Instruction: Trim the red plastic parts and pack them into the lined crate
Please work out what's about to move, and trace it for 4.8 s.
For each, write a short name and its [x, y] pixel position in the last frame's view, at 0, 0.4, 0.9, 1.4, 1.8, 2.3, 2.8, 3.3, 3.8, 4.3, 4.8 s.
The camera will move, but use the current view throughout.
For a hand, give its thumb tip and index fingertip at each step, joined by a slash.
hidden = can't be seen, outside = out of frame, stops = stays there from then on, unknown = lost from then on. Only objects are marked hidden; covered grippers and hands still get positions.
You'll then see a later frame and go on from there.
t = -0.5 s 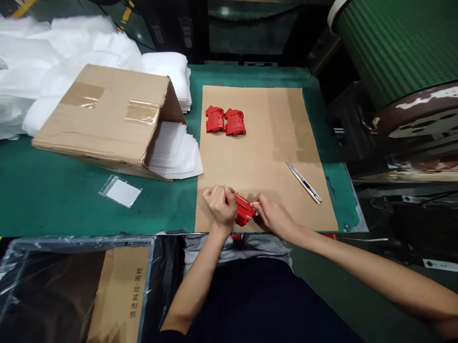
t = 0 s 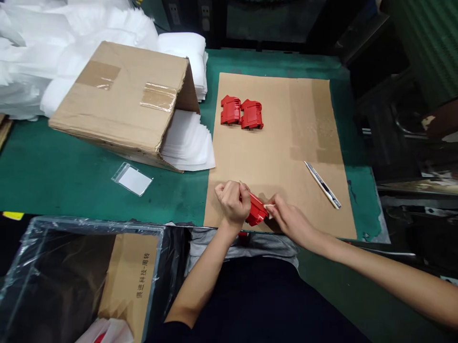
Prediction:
assembled red plastic housing: [255, 210] [256, 209] [255, 210] [253, 213] [254, 211] [255, 212] [250, 216] [247, 216] [241, 203] [255, 200] [254, 200]
small beige pad: [268, 207] [267, 200] [269, 206] [266, 213] [265, 203] [265, 203] hidden hidden hidden hidden [268, 194]
left hand: [240, 185]/[247, 194] [241, 185]/[248, 194] [241, 186]/[248, 195] [242, 187]/[247, 198] [240, 187]/[246, 197] [245, 188]/[251, 193] [239, 199]/[249, 195] [239, 199]/[246, 193] [245, 215]/[224, 192] [253, 213]/[249, 183] [252, 210]/[254, 189]
right hand: [265, 201]/[268, 207] [267, 202]/[269, 208] [266, 201]/[266, 207] [262, 209]/[266, 215] [264, 202]/[265, 209] [265, 202]/[262, 207] [266, 216]/[256, 215] [262, 211]/[255, 209] [258, 224]/[248, 218] [273, 199]/[261, 197] [268, 197]/[258, 189]

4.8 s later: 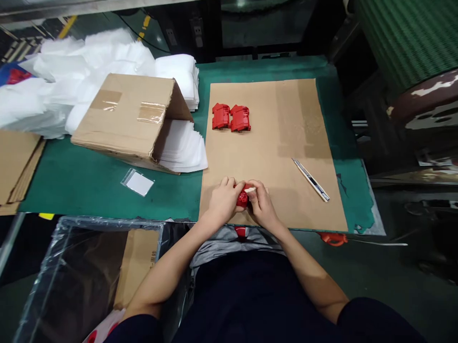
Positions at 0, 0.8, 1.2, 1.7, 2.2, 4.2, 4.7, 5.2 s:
assembled red plastic housing: [243, 197] [244, 196] [245, 197] [245, 199] [231, 214] outside outside outside
small beige pad: [250, 190] [251, 188] [252, 192] [252, 197] [274, 178] [277, 182] stops
left hand: [243, 207]/[244, 187] [240, 207]/[243, 187] [241, 207]/[244, 188] [242, 208]/[244, 189] [213, 199]/[247, 186] unknown
right hand: [251, 193]/[245, 186] [251, 193]/[246, 183] [251, 194]/[245, 183] [252, 195]/[245, 185] [278, 181]/[275, 172] outside outside outside

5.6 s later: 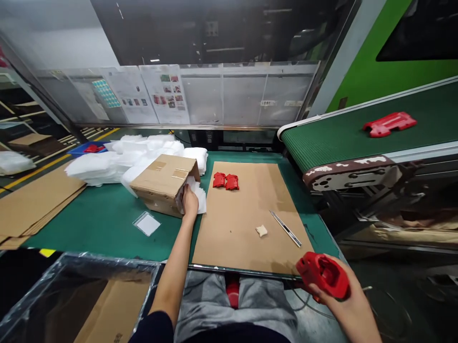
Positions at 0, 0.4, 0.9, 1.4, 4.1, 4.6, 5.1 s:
assembled red plastic housing: [323, 276] [244, 298] [257, 277] [251, 269] outside hidden hidden
white foam pouch: [190, 193] [212, 206] [259, 234] [258, 234] outside outside hidden
red plastic half shell: [389, 124] [389, 124] [389, 124] [389, 124] hidden hidden [271, 272]
right hand: [310, 281]/[323, 260] [246, 294]/[244, 299] [267, 270]/[265, 261] [267, 272]/[252, 263] unknown

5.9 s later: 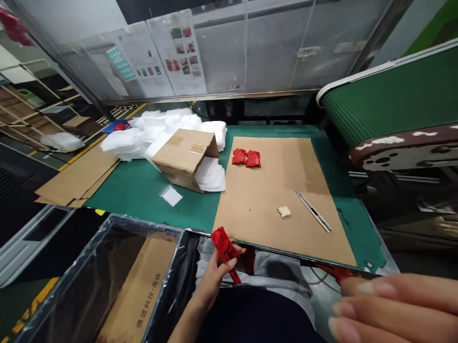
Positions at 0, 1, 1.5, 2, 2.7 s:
silver utility knife: [313, 212] [313, 212] [313, 212] [305, 198] [289, 239]
red plastic half shell: [225, 252] hidden hidden hidden [229, 225]

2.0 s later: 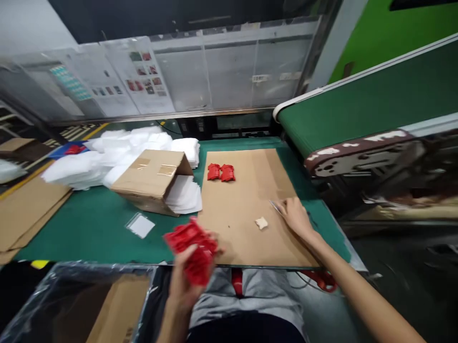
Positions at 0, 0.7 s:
silver utility knife: [278, 210] [265, 263]
right hand: [277, 203]/[280, 206] [241, 276]/[229, 265]

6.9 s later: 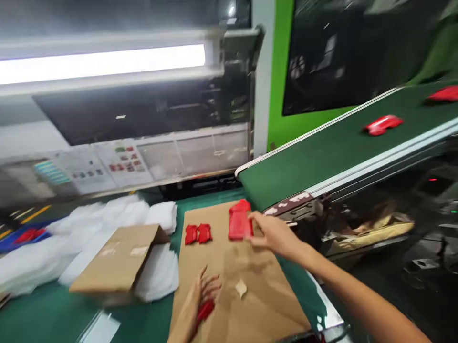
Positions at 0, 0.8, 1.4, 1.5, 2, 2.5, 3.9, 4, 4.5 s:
silver utility knife: [288, 224] [212, 327] [212, 342] [211, 340] [211, 307] [216, 270] [213, 277] stops
red plastic half shell: [205, 311] [199, 311] [199, 311] [199, 311] [199, 311] [199, 311] outside outside outside
red plastic half shell: [240, 221] outside outside outside outside outside outside outside outside
left hand: [202, 276]/[210, 268] outside outside outside outside outside [180, 333]/[207, 327] [182, 331]/[207, 326] [186, 327]/[207, 324]
right hand: [249, 234]/[251, 223] [200, 342]/[200, 325] outside/[199, 331] outside/[199, 331] [202, 313]/[204, 305] [210, 272]/[209, 275] outside outside outside

